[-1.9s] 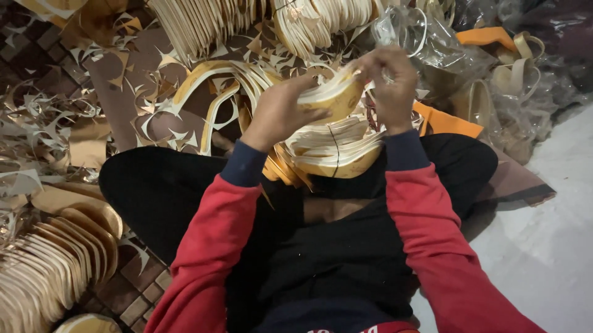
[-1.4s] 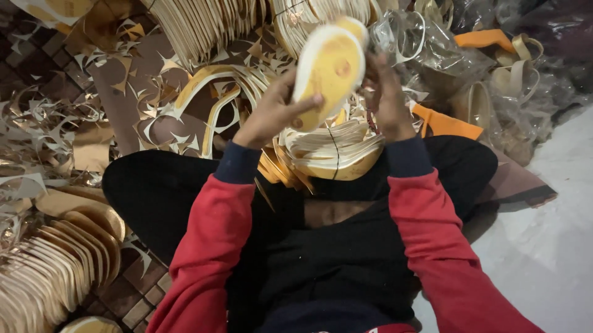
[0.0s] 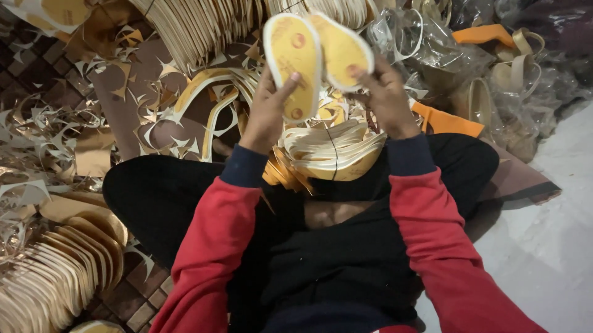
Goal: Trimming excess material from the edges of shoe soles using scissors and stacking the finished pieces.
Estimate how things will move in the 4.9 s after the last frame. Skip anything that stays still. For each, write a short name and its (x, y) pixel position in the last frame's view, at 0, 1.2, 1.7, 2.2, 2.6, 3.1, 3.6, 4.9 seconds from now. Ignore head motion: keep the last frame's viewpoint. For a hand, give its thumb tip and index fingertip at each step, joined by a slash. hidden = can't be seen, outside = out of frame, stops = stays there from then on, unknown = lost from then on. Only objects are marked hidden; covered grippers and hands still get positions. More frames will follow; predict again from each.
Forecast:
small stack of trimmed yellow soles: (310, 63) (405, 55) (363, 70) (350, 77) (343, 77) (323, 101) (319, 117) hidden
tied bundle of yellow soles: (332, 150) (349, 151) (329, 128) (322, 130) (328, 133) (316, 135) (316, 130) (297, 102)
left hand: (298, 78)/(291, 55) (339, 183)/(342, 117) (342, 123)/(331, 108) (313, 112)/(316, 110) (318, 115)/(319, 116) (315, 85)/(317, 69) (311, 92)/(312, 88) (287, 84)/(263, 54)
right hand: (352, 73)/(352, 51) (437, 49)/(424, 29) (383, 59)/(375, 54) (366, 60)/(355, 59) (355, 64)/(351, 59) (329, 91)/(343, 56) (320, 98)/(333, 80) (356, 88)/(354, 88)

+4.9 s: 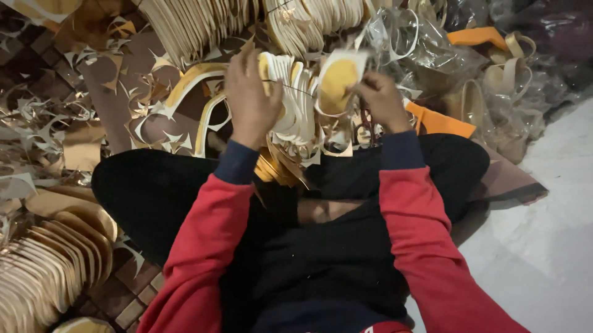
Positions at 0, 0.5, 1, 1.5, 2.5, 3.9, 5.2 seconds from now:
tied bundle of yellow soles: (291, 98) (266, 72) stops
red scissors: (365, 125) (365, 125) (356, 117) (338, 85) (311, 106) (327, 92) (321, 87)
yellow sole with white edge: (338, 83) (327, 77) (287, 86) (291, 94) (299, 104) (269, 87) (289, 91)
left hand: (281, 79)/(258, 49) (325, 86)/(317, 71) (287, 64)/(288, 67) (300, 71)/(295, 74) (308, 76)/(305, 69) (329, 72)/(324, 63) (291, 56)/(286, 65)
right hand: (350, 85)/(348, 86) (356, 67)/(342, 74) (355, 126)/(371, 107) (366, 87)/(341, 113) (313, 116)/(317, 139) (319, 119)/(324, 141) (318, 114)/(320, 119)

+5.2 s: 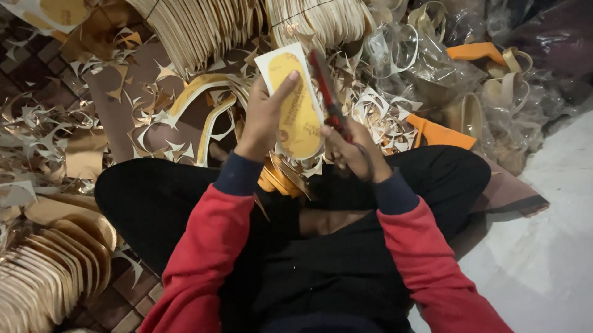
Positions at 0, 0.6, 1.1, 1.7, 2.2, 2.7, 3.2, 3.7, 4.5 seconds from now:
red scissors: (330, 104) (334, 109) (346, 96) (334, 101) (336, 108) (354, 88) (329, 102) (334, 99) (368, 91)
yellow sole with white edge: (293, 104) (305, 122) (292, 110) (306, 119) (294, 137) (276, 37) (268, 71) (279, 71) (327, 112)
left hand: (296, 69)/(290, 78) (320, 92)/(312, 91) (301, 79)/(294, 80) (319, 86)/(317, 88) (318, 119)/(316, 115) (292, 80)/(275, 47) (301, 69)/(298, 72) (310, 77)/(303, 75) (344, 132)/(331, 120)
right hand: (321, 126)/(323, 130) (319, 125)/(314, 135) (350, 115)/(335, 126) (334, 117)/(323, 139) (352, 123)/(347, 150) (365, 107)/(346, 125) (327, 125)/(308, 129) (340, 119)/(323, 135) (351, 96)/(355, 110)

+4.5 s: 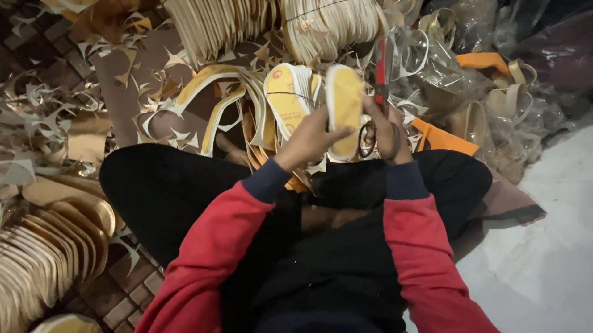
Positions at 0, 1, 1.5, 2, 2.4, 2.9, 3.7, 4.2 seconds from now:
red scissors: (381, 93) (385, 94) (385, 92) (377, 85) (351, 93) (348, 104) (356, 104) (398, 83)
yellow sole with white edge: (345, 109) (375, 104) stops
yellow sole with white edge: (218, 79) (215, 73) (260, 77) (311, 74) (294, 90) (316, 110) (319, 129) (326, 37)
yellow sole with gold backing: hidden (223, 106) (269, 105) (324, 126) (313, 164) stops
left hand: (357, 131)/(343, 119) (262, 111)/(247, 82) (259, 79)/(234, 30) (308, 95)/(306, 72) (290, 70)/(298, 74) (314, 64)/(315, 72) (336, 99)/(333, 100) (285, 58)/(265, 37)
right hand: (365, 96)/(367, 111) (365, 99)/(373, 104) (370, 97)/(372, 98) (348, 109)/(359, 102) (343, 118)/(340, 115) (345, 128)/(334, 107) (362, 124)/(335, 125) (411, 97)/(383, 111)

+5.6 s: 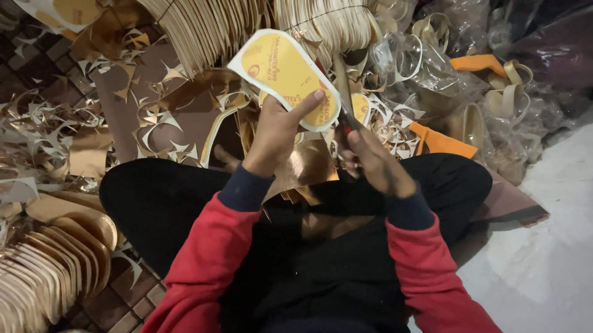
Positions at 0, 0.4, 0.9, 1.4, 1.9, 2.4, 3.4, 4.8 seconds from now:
red scissors: (346, 111) (370, 98) (348, 117) (345, 116) (357, 119) (364, 121) (361, 120) (356, 118)
yellow sole with white edge: (285, 79) (328, 104) (305, 107) (307, 116) (312, 135) (284, 126) (306, 98) (377, 124)
yellow sole with gold backing: (304, 166) (304, 166) (304, 166) (304, 166) (304, 166) (304, 166) (304, 166) (306, 146)
left hand: (326, 91)/(315, 80) (350, 117)/(339, 119) (311, 75)/(308, 88) (321, 86)/(312, 94) (340, 122)/(329, 123) (288, 99)/(315, 102) (327, 105)/(319, 91) (282, 91)/(316, 83)
right hand: (351, 130)/(333, 145) (353, 124)/(355, 129) (345, 145)/(331, 121) (349, 132)/(331, 144) (370, 136)/(342, 159) (378, 140)/(360, 164) (371, 146)/(359, 166) (328, 152)/(337, 143)

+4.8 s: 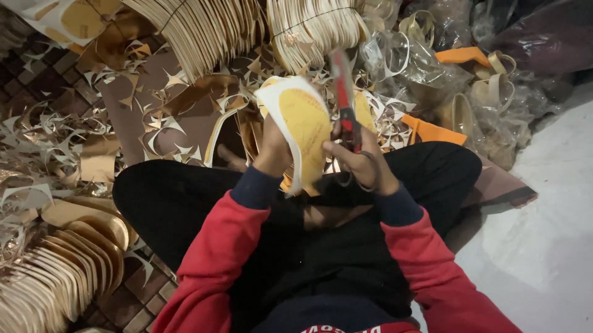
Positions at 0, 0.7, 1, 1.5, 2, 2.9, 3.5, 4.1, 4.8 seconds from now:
red scissors: (347, 111) (342, 117) (347, 119) (363, 113) (335, 118) (344, 115) (357, 118) (346, 115) (338, 117)
yellow sole with gold backing: (298, 130) (312, 119) (313, 123) (297, 113) (289, 87) (295, 90) (312, 93) (310, 119) (314, 124)
left hand: (277, 89)/(307, 81) (331, 93)/(319, 103) (338, 106)/(325, 114) (304, 89)/(330, 102) (299, 88)/(294, 77) (303, 85)/(295, 80) (326, 107)/(320, 93) (305, 80)/(304, 76) (315, 87)/(313, 89)
right hand: (323, 144)/(330, 136) (341, 140)/(324, 135) (353, 136)/(344, 147) (376, 123)/(363, 149) (329, 127)/(317, 139) (359, 125)/(331, 142) (368, 126)/(353, 151) (347, 138)/(340, 142) (318, 132)/(314, 119)

